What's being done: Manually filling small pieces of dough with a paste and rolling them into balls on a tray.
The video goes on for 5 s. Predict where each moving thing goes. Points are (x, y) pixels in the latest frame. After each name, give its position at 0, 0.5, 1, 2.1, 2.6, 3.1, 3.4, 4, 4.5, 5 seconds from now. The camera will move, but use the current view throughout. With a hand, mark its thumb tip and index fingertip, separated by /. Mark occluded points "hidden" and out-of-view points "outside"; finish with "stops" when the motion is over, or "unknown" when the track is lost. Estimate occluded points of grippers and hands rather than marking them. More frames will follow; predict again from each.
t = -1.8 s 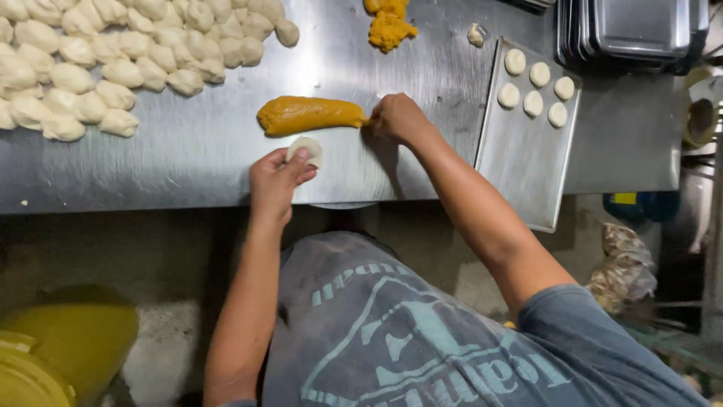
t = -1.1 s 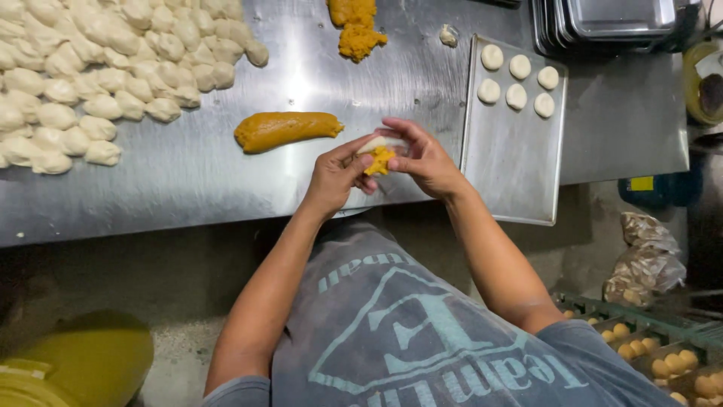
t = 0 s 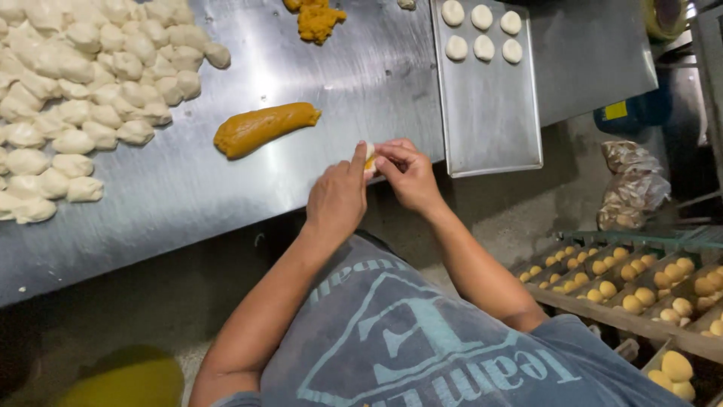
orange paste log: (265, 127) (265, 127) (265, 127) (265, 127) (265, 127) (265, 127) (265, 127) (274, 133) (300, 141) (295, 155)
small white dough piece: (368, 161) (403, 167) (390, 158) (392, 156) (462, 139) (462, 86) (439, 96) (464, 85) stops
left hand: (366, 178)/(360, 147) (400, 166)/(398, 159) (375, 156)/(372, 150) (287, 219)/(280, 199) (315, 202)/(309, 187) (316, 227)/(304, 213) (304, 233)/(290, 221) (243, 95)/(201, 71) (338, 128)/(316, 93) (302, 180)/(287, 140)
right hand: (378, 160)/(376, 153) (398, 165)/(397, 159) (395, 168)/(393, 154) (387, 134)/(397, 111) (466, 138)/(454, 134) (453, 101)/(453, 86) (437, 118)/(430, 96) (272, 100)/(271, 74) (326, 154)/(325, 124) (339, 159)/(339, 132)

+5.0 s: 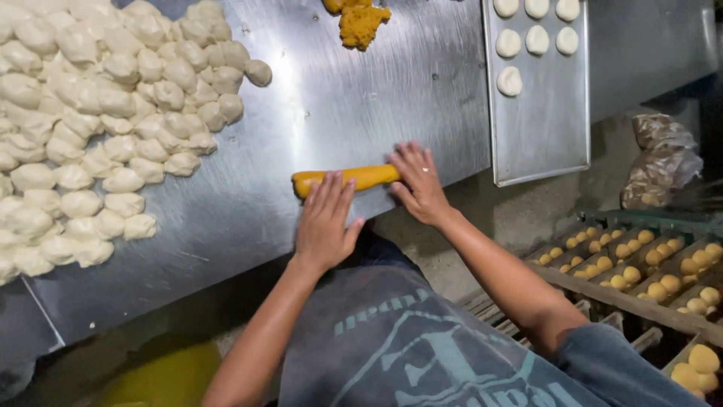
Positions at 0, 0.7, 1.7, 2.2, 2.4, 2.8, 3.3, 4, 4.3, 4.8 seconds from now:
orange paste log: (346, 179) (418, 170) (432, 80) (443, 112) (447, 127) (441, 114) (434, 163) (420, 177) (402, 113) (407, 161)
left hand: (359, 211)/(342, 169) (368, 144)/(354, 114) (398, 137)/(382, 120) (448, 53)/(409, 25) (462, 135)/(434, 94) (457, 95)/(419, 75) (461, 194)/(424, 160) (432, 210)/(413, 171) (391, 78)/(347, 54) (460, 175)/(436, 141)
right hand: (390, 179)/(388, 150) (395, 181)/(400, 153) (437, 78)/(438, 55) (433, 77)/(431, 43) (452, 138)/(449, 104) (435, 100)/(433, 68) (451, 185)/(451, 150) (429, 192)/(424, 166) (414, 89)/(417, 58) (444, 171)/(453, 136)

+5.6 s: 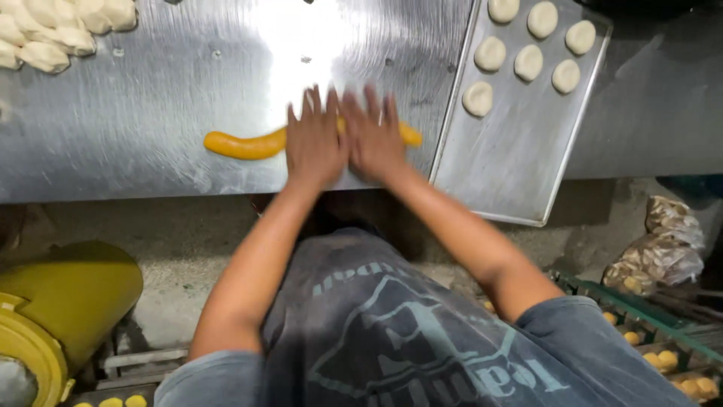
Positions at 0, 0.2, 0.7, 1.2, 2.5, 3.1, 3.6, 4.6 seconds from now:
orange paste log: (311, 135) (315, 103) (291, 113) (308, 66) (277, 77) (271, 71) (266, 66) (266, 66)
small white dough piece: hidden hidden hidden hidden (285, 162) (319, 157) (338, 128) (313, 138)
small orange paste lump: hidden hidden hidden hidden hidden hidden (379, 118) (319, 136)
left hand: (345, 134)/(333, 94) (324, 72)/(280, 37) (283, 89)/(251, 31) (34, 90)/outside (287, 163)/(289, 151) (326, 155)/(322, 148) (338, 129)/(348, 125) (316, 148)/(324, 131)
right hand: (344, 134)/(343, 97) (367, 81)/(386, 47) (358, 107)/(378, 65) (365, 155)/(385, 133) (397, 104)/(398, 85) (405, 93)/(409, 89) (389, 133)/(380, 111) (424, 100)/(425, 92)

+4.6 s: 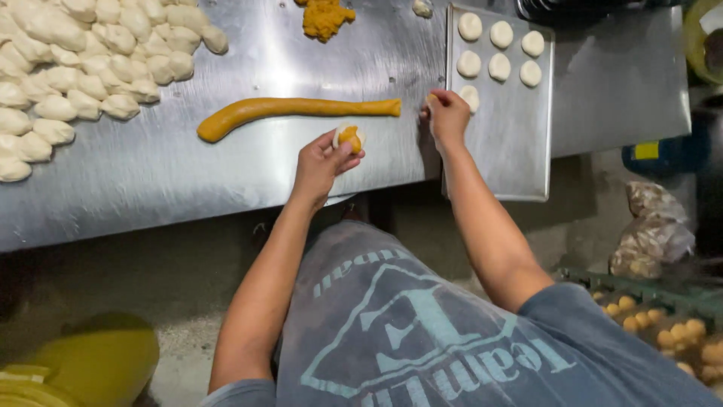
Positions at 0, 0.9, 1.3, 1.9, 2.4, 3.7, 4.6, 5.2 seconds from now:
small white dough piece: (348, 140) (345, 155) (355, 153) (380, 153) (386, 146) (389, 146) (492, 77) (501, 86)
small white dough piece: hidden hidden hidden hidden hidden hidden (331, 122) (376, 145)
small orange paste lump: (350, 139) (345, 161) hidden hidden hidden hidden hidden hidden
left hand: (351, 148)/(353, 135) (342, 157)/(346, 134) (354, 166)/(355, 134) (376, 151)/(376, 145) (370, 147)/(372, 136) (215, 89)/(213, 79) (327, 113)/(318, 106) (372, 144)/(370, 140)
right hand: (429, 103)/(428, 97) (358, 156)/(355, 145) (366, 155)/(365, 145) (381, 151)/(380, 144) (391, 155)/(392, 132) (393, 146)/(409, 142) (486, 92)/(487, 75) (384, 152)/(382, 139)

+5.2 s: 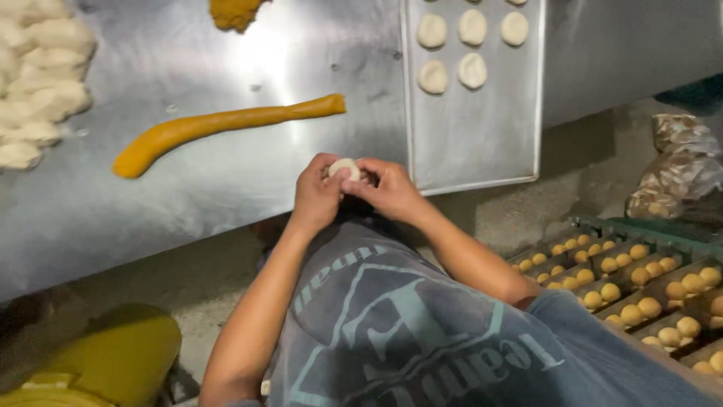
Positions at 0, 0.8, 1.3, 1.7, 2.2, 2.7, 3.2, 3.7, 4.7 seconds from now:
orange paste log: (226, 121) (251, 119) stops
small white dough piece: (345, 171) (207, 233) (296, 191) (345, 190) (271, 224) (250, 240) (364, 213) (428, 192) (397, 175)
small orange paste lump: hidden hidden (380, 123) (362, 172) (299, 205) (279, 216) (363, 195) (412, 180) hidden
left hand: (340, 172)/(338, 165) (221, 219)/(228, 209) (306, 180)/(302, 171) (353, 177)/(366, 157) (280, 223)/(289, 189) (271, 228)/(247, 182) (364, 209)/(359, 178) (403, 192)/(398, 162) (388, 166)/(385, 164)
right hand: (354, 179)/(352, 161) (361, 112)/(353, 89) (401, 141)/(382, 129) (374, 191)/(365, 171) (310, 209)/(304, 188) (293, 215)/(292, 199) (378, 195)/(375, 181) (416, 188)/(412, 170) (404, 169)/(401, 161)

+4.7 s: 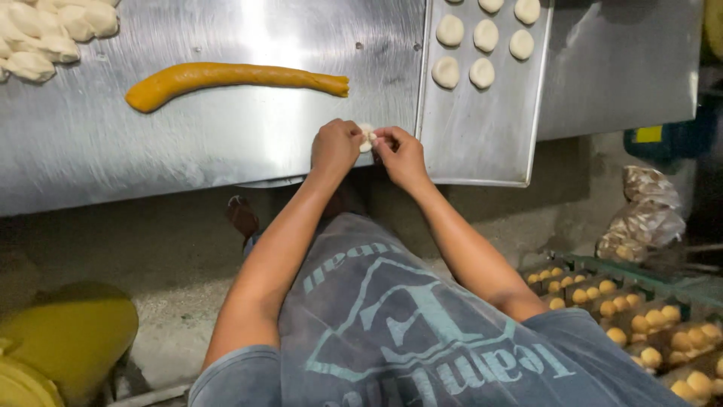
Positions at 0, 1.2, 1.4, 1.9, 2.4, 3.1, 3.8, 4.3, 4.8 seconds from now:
orange paste log: (235, 75) (235, 75) (235, 75) (235, 75) (235, 75) (235, 75) (201, 58) (193, 61) (193, 61)
small white dough piece: (366, 138) (380, 114) (371, 134) (492, 95) (495, 69) (469, 68) stops
small white dough piece: hidden hidden hidden (59, 128) (158, 119) (225, 120) (103, 121) (239, 124) (243, 118)
small orange paste lump: hidden hidden hidden hidden hidden hidden hidden (309, 108) (250, 121)
left hand: (360, 135)/(358, 134) (105, 87)/(92, 67) (103, 70)/(63, 45) (56, 137)/(72, 129) (151, 133)/(154, 125) (224, 128)/(229, 120) (93, 130)/(106, 120) (236, 128)/(239, 116) (242, 122)/(254, 106)
right hand: (375, 143)/(374, 136) (378, 118)/(395, 97) (376, 135)/(393, 124) (492, 103)/(495, 91) (475, 88)/(495, 65) (292, 98)/(290, 75) (311, 71)/(312, 63) (322, 115)/(308, 103) (263, 131)/(247, 110)

